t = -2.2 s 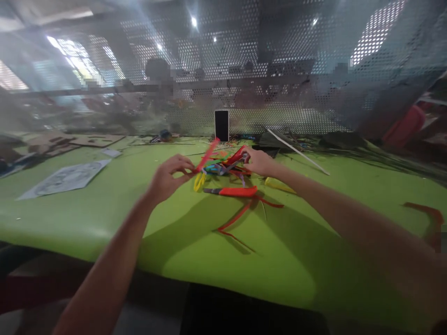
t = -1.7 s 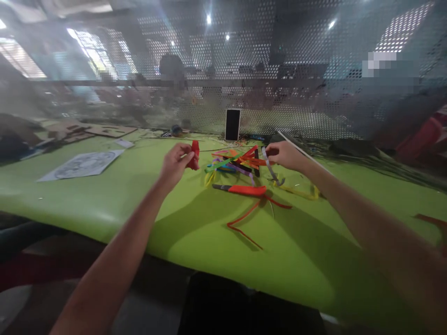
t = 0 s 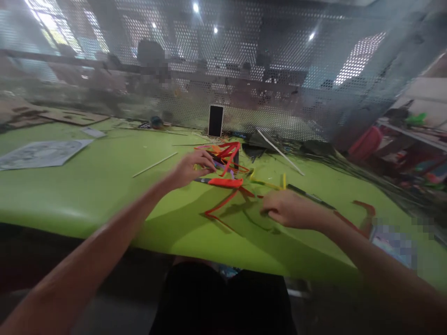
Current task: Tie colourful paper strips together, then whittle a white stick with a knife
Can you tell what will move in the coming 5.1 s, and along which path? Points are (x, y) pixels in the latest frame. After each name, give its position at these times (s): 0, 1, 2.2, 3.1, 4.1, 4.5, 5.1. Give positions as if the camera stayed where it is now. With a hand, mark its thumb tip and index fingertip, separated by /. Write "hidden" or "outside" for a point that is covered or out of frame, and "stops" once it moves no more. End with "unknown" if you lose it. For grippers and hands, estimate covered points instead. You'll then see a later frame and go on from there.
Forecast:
green paper strip: (257, 214) (268, 216) stops
folded red paper strip: (230, 150) (230, 150) (230, 148) (232, 142) (232, 171) stops
folded yellow paper strip: hidden hidden hidden (221, 158) (221, 153) (232, 138) (247, 160)
left hand: (216, 171)/(216, 173) (246, 186)/(248, 189) (208, 161)/(218, 164) (188, 150)/(197, 149) (194, 151)/(199, 147) (198, 151)/(205, 142) (190, 142)/(190, 141)
right hand: (271, 212)/(263, 219) (282, 211)/(276, 205) (248, 150)/(240, 147) (242, 144)/(238, 143) (234, 141)/(231, 138) (243, 134)/(241, 128) (247, 140)/(244, 142)

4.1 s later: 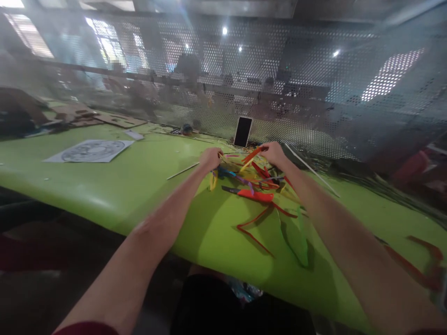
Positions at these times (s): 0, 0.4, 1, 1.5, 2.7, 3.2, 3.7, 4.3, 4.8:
green paper strip: (297, 239) (297, 239) (297, 239) (297, 239) hidden (296, 227) (290, 233) (285, 219) (283, 221)
orange paper strip: hidden hidden (235, 160) (239, 158) (278, 212) (288, 224) (298, 237) (296, 231) (306, 226)
long bent red paper strip: (248, 223) (248, 223) (248, 223) (248, 223) (248, 223) (279, 214) (281, 212) (281, 212) hidden
black paper strip: hidden hidden (224, 150) (219, 156) (230, 168) stops
folded yellow paper strip: (247, 165) (261, 152) (275, 175) stops
left hand: (220, 160)/(224, 157) (224, 161)/(231, 153) (218, 152)/(217, 150) (210, 162)/(213, 159) (300, 279)/(318, 281) (296, 260)/(295, 256) (293, 257)/(289, 258) (293, 252)/(292, 253) (294, 238)/(284, 240)
right hand: (260, 154)/(257, 151) (272, 148)/(270, 142) (275, 154)/(270, 156) (249, 156)/(246, 155) (294, 226)/(283, 219) (307, 233)/(305, 239) (305, 238)/(298, 239) (310, 243)/(300, 223) (326, 228)/(318, 233)

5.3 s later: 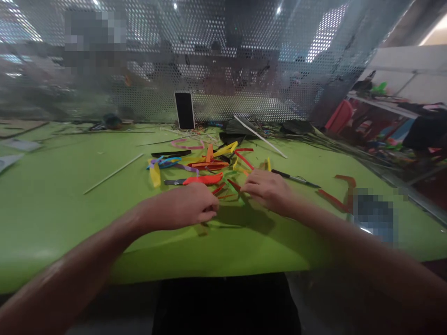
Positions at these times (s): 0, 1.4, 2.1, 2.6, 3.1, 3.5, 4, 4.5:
green paper strip: (230, 184) (223, 200) (223, 211) (223, 213) (221, 214) (220, 211) (218, 208) (218, 205)
orange paper strip: (235, 186) (231, 187) (219, 199) (217, 195) (217, 195) (224, 192) (230, 189) (232, 189)
right hand: (248, 190)/(243, 194) (240, 201)/(236, 202) (238, 196)/(233, 198) (236, 192)/(228, 192) (237, 195)/(235, 189) (237, 196)/(237, 185) (241, 197)/(237, 184) (242, 191)/(240, 178)

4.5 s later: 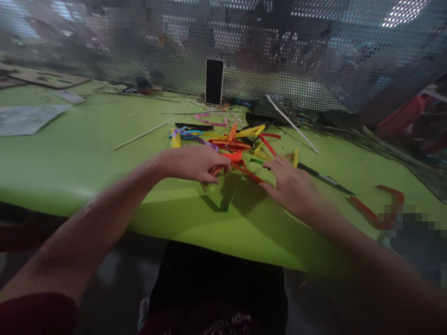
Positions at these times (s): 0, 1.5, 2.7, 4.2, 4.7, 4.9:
green paper strip: (230, 189) (237, 186) (240, 190) (247, 182) (242, 185) (240, 188)
orange paper strip: (250, 175) (256, 169) (255, 169) (262, 167) stops
long bent red paper strip: (206, 181) (207, 185) hidden (209, 188) stops
right hand: (260, 179)/(260, 167) (272, 176)/(268, 160) (273, 175)/(266, 165) (279, 176)/(268, 159) (277, 176)/(260, 162) (274, 175)/(261, 159)

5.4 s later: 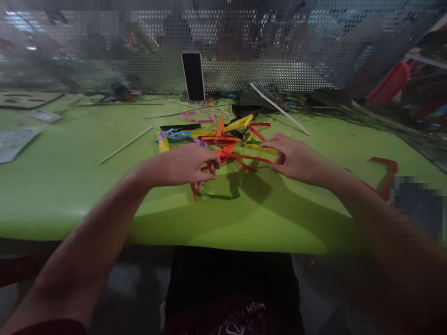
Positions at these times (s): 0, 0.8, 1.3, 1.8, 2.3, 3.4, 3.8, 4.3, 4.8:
green paper strip: (234, 181) (236, 182) (234, 181) (235, 178) (237, 164) (216, 146) (223, 145) (237, 128) (229, 117)
orange paper strip: (253, 158) (256, 158) (257, 158) (259, 153) (267, 130) (258, 143) (254, 165) (252, 102) (255, 108)
long bent red paper strip: (193, 190) (197, 190) (192, 180) stops
left hand: (215, 174)/(215, 174) (215, 179)/(217, 172) (208, 184)/(220, 173) (211, 181)/(221, 173) (213, 175)/(221, 177) (222, 139)/(213, 138) (228, 147)/(227, 138) (246, 133)/(239, 128) (236, 131)/(234, 122)
right hand: (268, 162)/(256, 151) (272, 161)/(260, 148) (271, 162)/(259, 151) (273, 163)/(259, 150) (289, 133)/(288, 113) (276, 147)/(275, 137) (274, 154)/(273, 141) (276, 113)/(277, 104) (273, 122)/(276, 122)

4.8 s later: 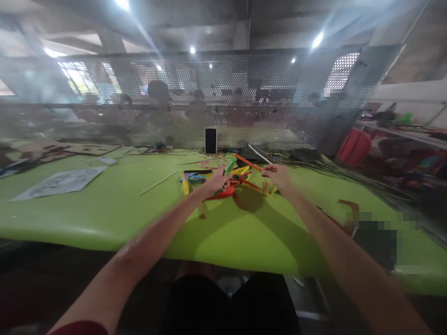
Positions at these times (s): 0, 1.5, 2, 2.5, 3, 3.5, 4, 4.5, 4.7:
green paper strip: (230, 167) (215, 166) (223, 168) (225, 173) (222, 166) (228, 171) (227, 170) (231, 177) (233, 177)
orange paper strip: (248, 162) (250, 157) (248, 172) (255, 165) (256, 175) (256, 180) (254, 180) (252, 170) (248, 166)
left hand: (234, 176)/(233, 170) (212, 170)/(213, 165) (218, 174)/(220, 169) (219, 179)/(222, 170) (222, 171)/(220, 169) (225, 176)/(225, 171) (225, 176)/(224, 169) (225, 184)/(229, 173) (225, 183)/(228, 174)
right hand: (260, 171)/(263, 171) (268, 168)/(270, 169) (260, 170)/(264, 170) (271, 163)/(273, 163) (264, 171)/(266, 171) (261, 173)/(264, 174) (261, 171)/(265, 173) (263, 165)/(267, 166) (265, 165)/(268, 166)

